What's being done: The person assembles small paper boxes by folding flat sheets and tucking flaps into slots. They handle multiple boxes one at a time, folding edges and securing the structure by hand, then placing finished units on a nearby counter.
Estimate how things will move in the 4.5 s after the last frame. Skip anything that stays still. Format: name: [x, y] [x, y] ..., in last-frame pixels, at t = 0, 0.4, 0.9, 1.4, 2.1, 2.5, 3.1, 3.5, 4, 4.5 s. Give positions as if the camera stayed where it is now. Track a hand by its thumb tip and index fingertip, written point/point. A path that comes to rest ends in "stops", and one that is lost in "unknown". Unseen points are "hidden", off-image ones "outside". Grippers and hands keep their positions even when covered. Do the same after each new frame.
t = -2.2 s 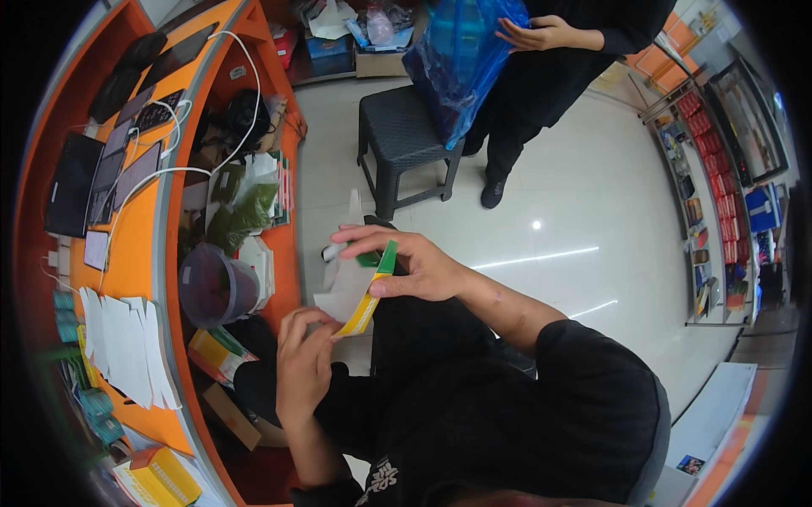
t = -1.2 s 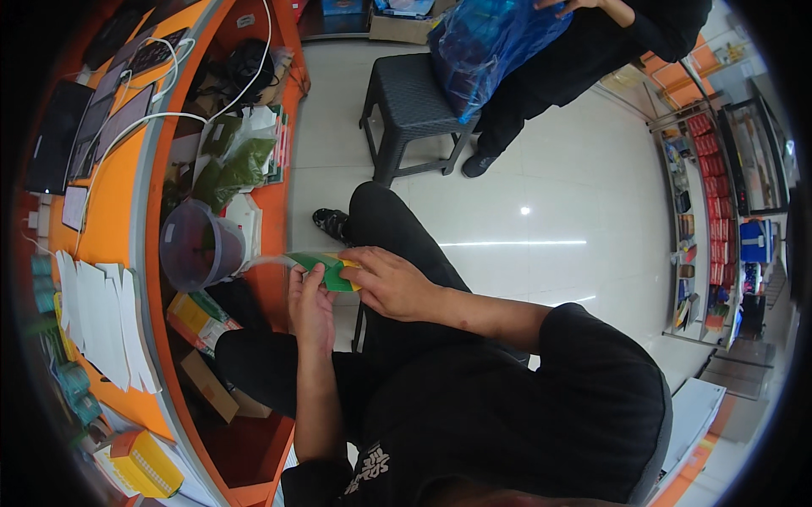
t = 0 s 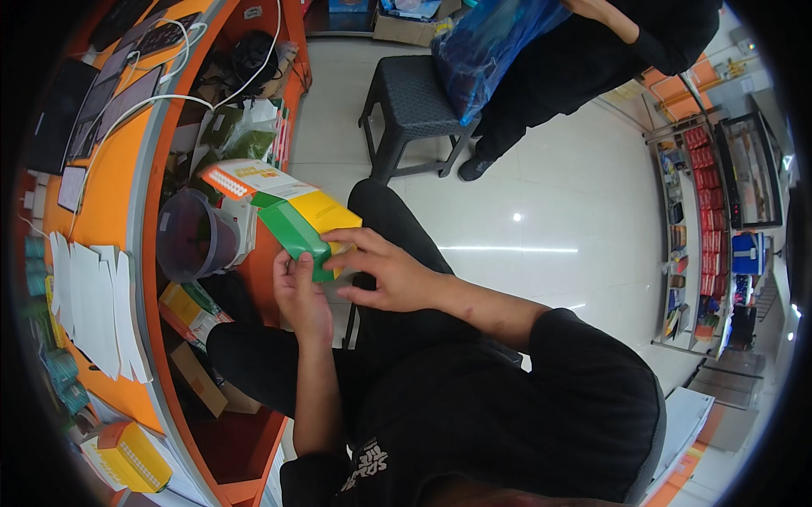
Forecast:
colorful printed paper food box: [287, 213] [340, 211] [334, 248] [322, 249] [306, 283] [300, 301] [292, 298] [288, 297] [298, 309] [300, 333]
left hand: [303, 255]/[300, 243] [342, 288]/[336, 270] [295, 279]/[292, 277] [288, 278]/[290, 274] [279, 299]/[280, 286] [279, 312]/[279, 299] [263, 300]/[265, 284] [270, 295]/[267, 279] [274, 314]/[274, 302] [285, 328]/[284, 319]
right hand: [347, 284]/[331, 261] [350, 276]/[327, 247] [336, 275]/[328, 265] [317, 280]/[316, 268] [300, 301]/[296, 293] [301, 308]/[298, 299] [305, 292]/[297, 284] [302, 291]/[295, 282] [296, 313]/[290, 304] [297, 332]/[287, 306]

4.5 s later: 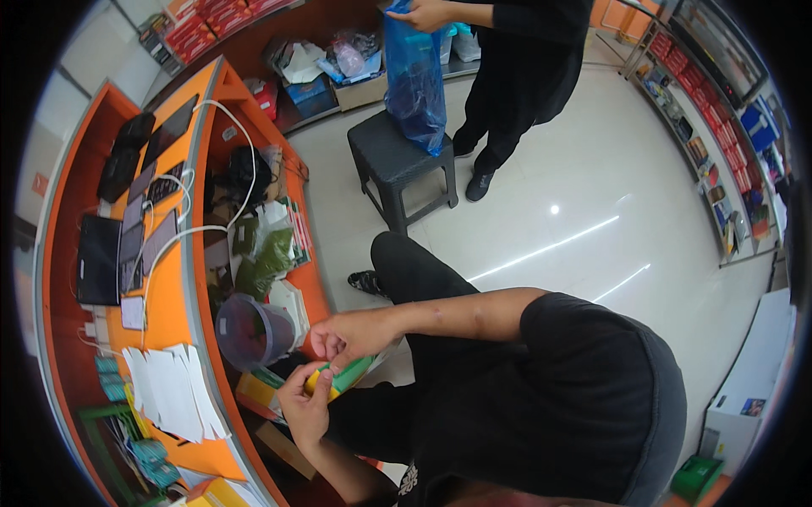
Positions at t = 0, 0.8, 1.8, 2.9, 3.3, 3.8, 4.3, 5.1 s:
colorful printed paper food box: [340, 373] [322, 272] [311, 312] [323, 366] [330, 369] [323, 373] [290, 360] [385, 327]
left hand: [326, 371]/[325, 366] [388, 326]/[376, 322] [323, 306]/[318, 295] [342, 335]/[327, 328] [335, 347]/[322, 335] [335, 343]/[322, 333] [328, 339]/[318, 328] [376, 318]/[372, 308]
right hand: [336, 372]/[325, 355] [363, 284]/[358, 261] [354, 309]/[336, 293] [341, 322]/[335, 319] [342, 328]/[337, 323] [342, 334]/[334, 330] [349, 351]/[328, 336] [379, 305]/[371, 297]

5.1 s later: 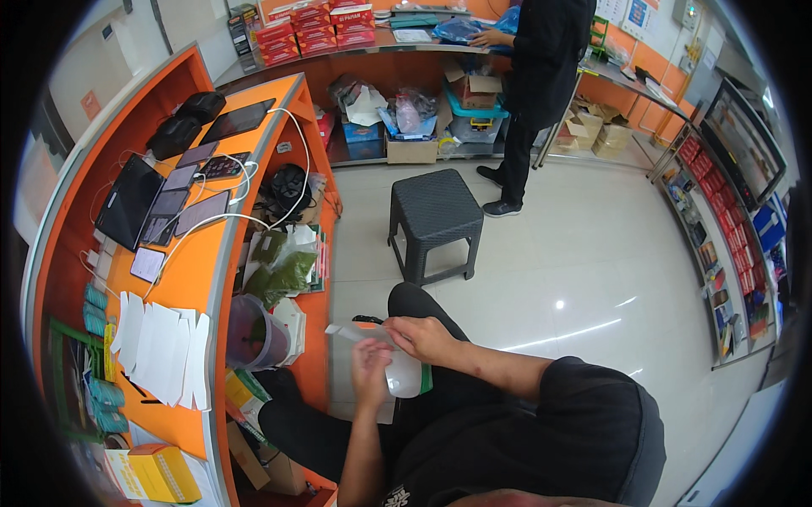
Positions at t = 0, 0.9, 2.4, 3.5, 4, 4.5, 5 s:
colorful printed paper food box: [391, 360] [355, 371] [376, 352] [361, 351] [358, 330] [361, 336] [362, 341]
left hand: [384, 350]/[381, 342] [347, 356]/[342, 345] [404, 401]/[402, 383] [316, 362]/[317, 361] [335, 368]/[333, 359] [334, 371]/[336, 363] [335, 376]/[337, 369]
right hand: [391, 338]/[386, 329] [356, 351]/[350, 346] [360, 311]/[358, 302] [352, 365]/[348, 357] [353, 367]/[352, 361] [353, 370]/[350, 364] [352, 376]/[348, 369]

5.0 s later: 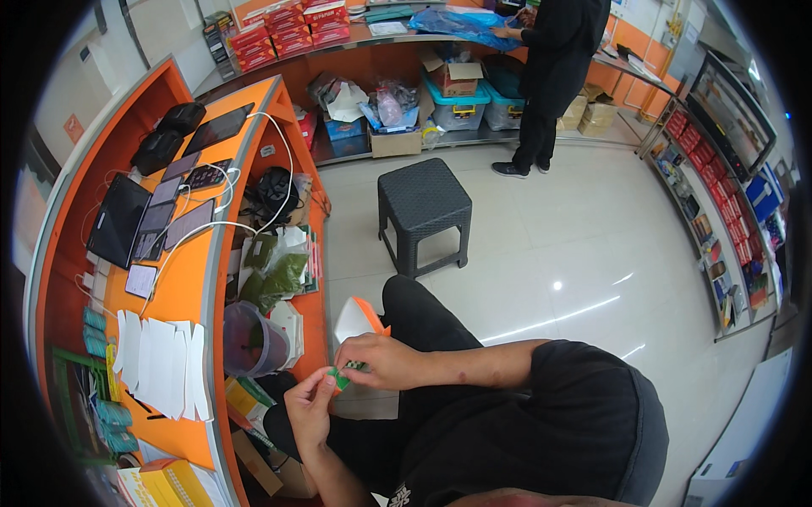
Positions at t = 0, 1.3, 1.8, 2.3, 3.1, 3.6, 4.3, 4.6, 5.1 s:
colorful printed paper food box: [355, 338] [338, 339] [349, 340] [349, 342] [398, 368] [401, 377] [401, 382] [400, 381] [374, 361]
left hand: [332, 376]/[333, 368] [329, 377]/[330, 371] [330, 379]/[331, 373] [332, 382]/[333, 375] [378, 396]/[382, 388] [390, 416]/[401, 409] [403, 419]/[408, 417] [395, 420]/[399, 413] [362, 398]/[362, 386]
right hand: [348, 375]/[344, 368] [346, 374]/[343, 367] [347, 380]/[343, 376] [348, 382]/[343, 376] [388, 394]/[384, 390] [407, 411]/[401, 410] [421, 418]/[418, 415] [409, 414]/[407, 411] [385, 386]/[377, 382]

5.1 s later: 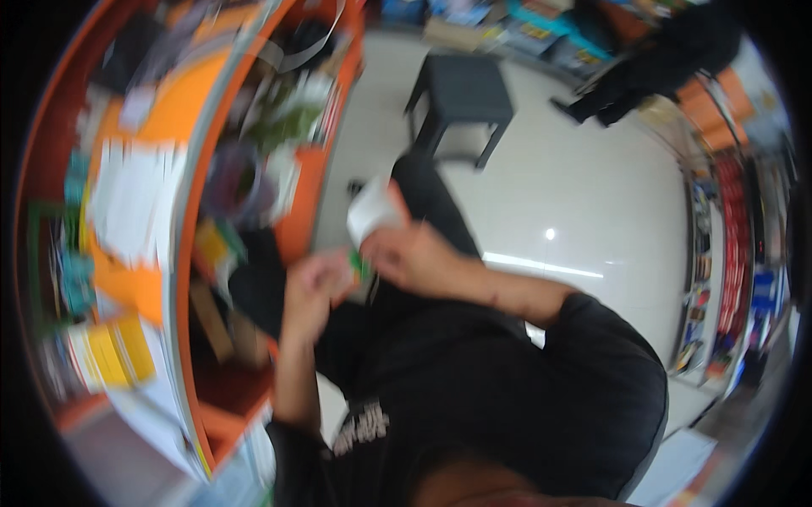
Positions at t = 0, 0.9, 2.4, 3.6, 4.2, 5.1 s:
colorful printed paper food box: [374, 231] [347, 218] [364, 235] [334, 246] [358, 236] [374, 273]
left hand: [347, 270]/[350, 256] [335, 254]/[342, 242] [328, 257]/[336, 252] [276, 224]/[291, 217] [291, 171]/[315, 171] [337, 262]/[340, 227]
right hand: [377, 263]/[370, 257] [355, 252]/[348, 245] [346, 262]/[349, 251] [346, 181]/[350, 146] [358, 145]/[349, 164] [366, 256]/[367, 257]

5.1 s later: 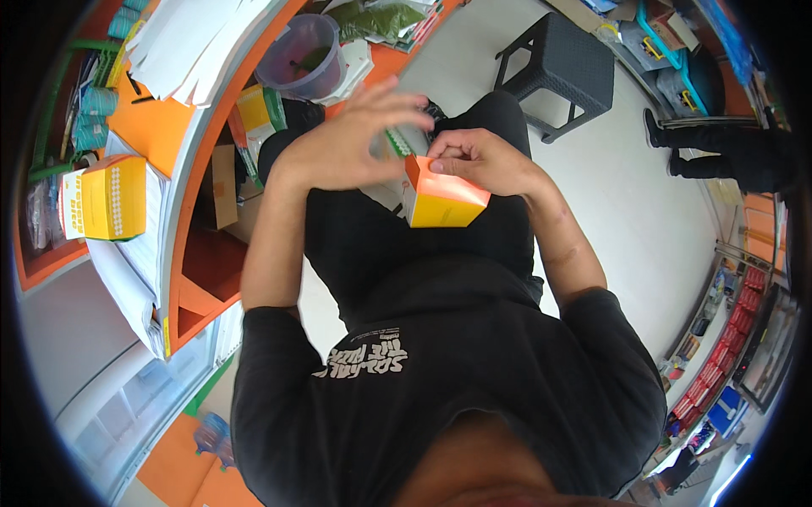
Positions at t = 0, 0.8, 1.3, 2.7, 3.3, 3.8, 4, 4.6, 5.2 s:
colorful printed paper food box: [434, 188] [440, 231] [433, 213] [420, 214] [442, 137] [381, 125] [402, 142] [424, 136] [439, 146]
left hand: [404, 159]/[422, 124] [422, 226]/[411, 222] [434, 206]/[428, 202] [413, 213]/[417, 208] [433, 189]/[422, 109] [379, 150]/[406, 99] [392, 167]/[416, 115] [380, 74]/[403, 78] [388, 85]/[407, 105]
right hand: [433, 167]/[433, 169] [464, 217]/[462, 210] [462, 203]/[462, 197] [432, 217]/[434, 202] [450, 116]/[436, 115] [463, 81]/[435, 85] [463, 80]/[437, 79] [483, 59]/[453, 58] [450, 78]/[437, 86]

